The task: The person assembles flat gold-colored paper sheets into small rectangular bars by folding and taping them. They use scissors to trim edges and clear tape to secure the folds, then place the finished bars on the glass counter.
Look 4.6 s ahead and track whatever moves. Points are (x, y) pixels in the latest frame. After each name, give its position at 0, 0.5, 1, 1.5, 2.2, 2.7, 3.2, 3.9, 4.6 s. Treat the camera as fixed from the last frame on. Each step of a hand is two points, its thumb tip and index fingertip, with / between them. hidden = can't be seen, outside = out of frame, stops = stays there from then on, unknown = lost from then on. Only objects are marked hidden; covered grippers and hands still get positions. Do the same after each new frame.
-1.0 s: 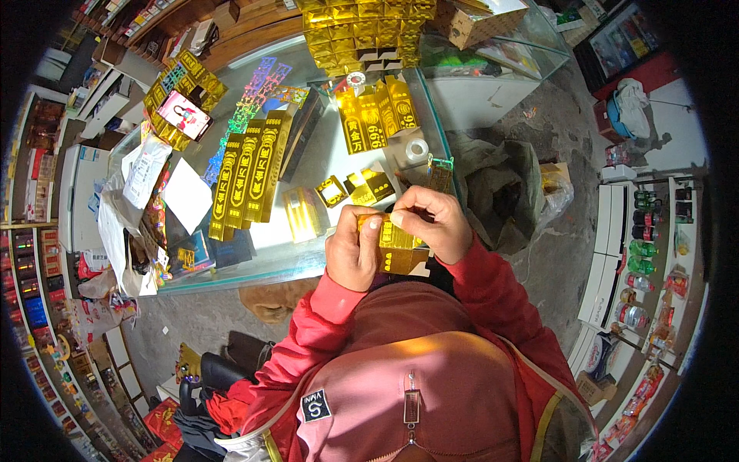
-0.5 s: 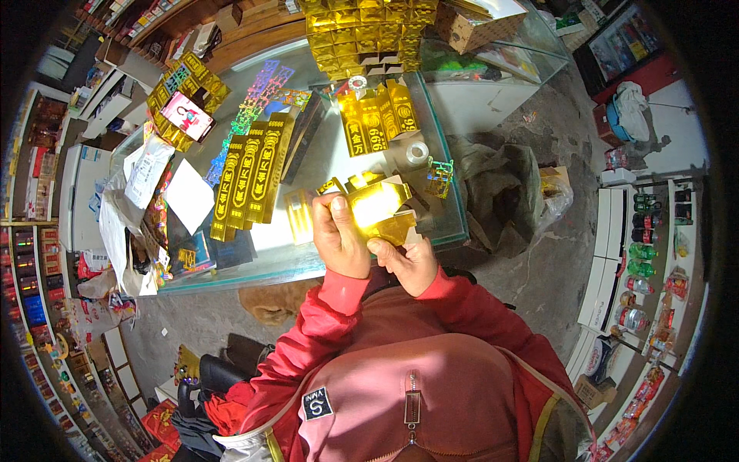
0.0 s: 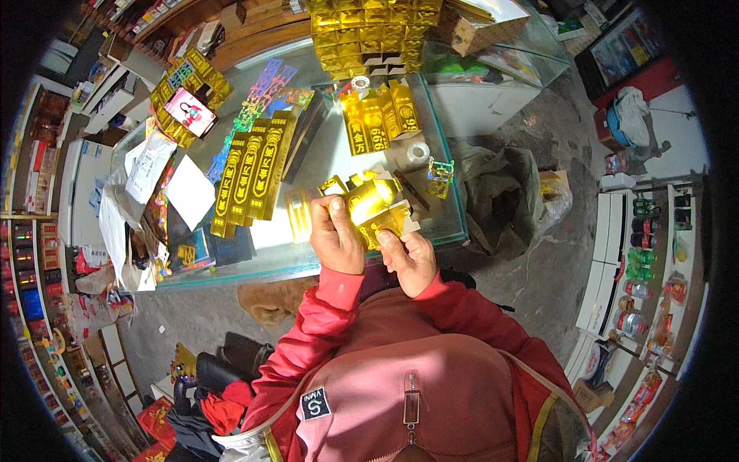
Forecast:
gold paper box sheet: (379, 210) (395, 208) (384, 208) (379, 225) (352, 241) (327, 243) (318, 242) (318, 245) (332, 240)
small slim glue tube: (415, 193) (415, 193) (415, 193) (415, 193) (415, 193) hidden hidden (352, 267) (350, 267)
left hand: (334, 202)/(344, 207) (356, 205)/(360, 214) (355, 203)/(363, 208) (350, 217)/(358, 227) (332, 242)/(332, 239) (319, 244)/(290, 225) (315, 236)/(287, 207) (321, 242)/(318, 214) (346, 229)/(332, 199)
right hand: (381, 236)/(383, 253) (412, 218)/(409, 231) (381, 230)/(378, 215) (380, 232)/(372, 219) (398, 217)/(394, 219) (409, 182)/(411, 167) (417, 171)/(414, 160) (364, 276)/(360, 266) (360, 266)/(359, 270)

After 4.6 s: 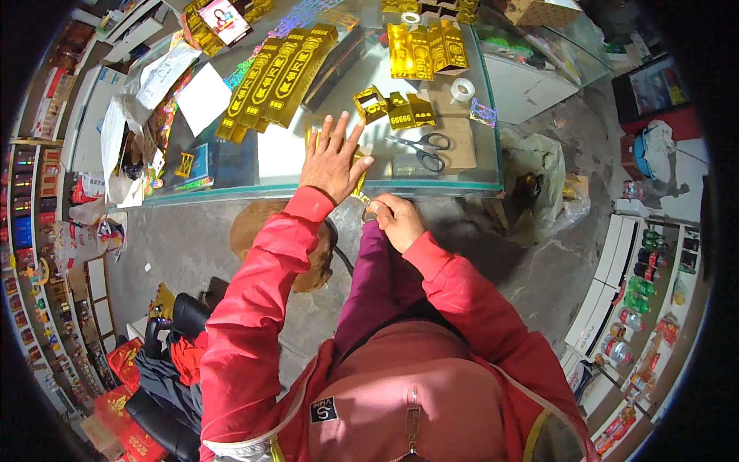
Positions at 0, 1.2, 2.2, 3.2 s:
gold paper box sheet: (350, 169) (352, 168) (355, 168) (369, 177)
left hand: (369, 158)/(359, 124) (368, 156)/(356, 121) (366, 151)/(349, 119) (384, 181)/(390, 139)

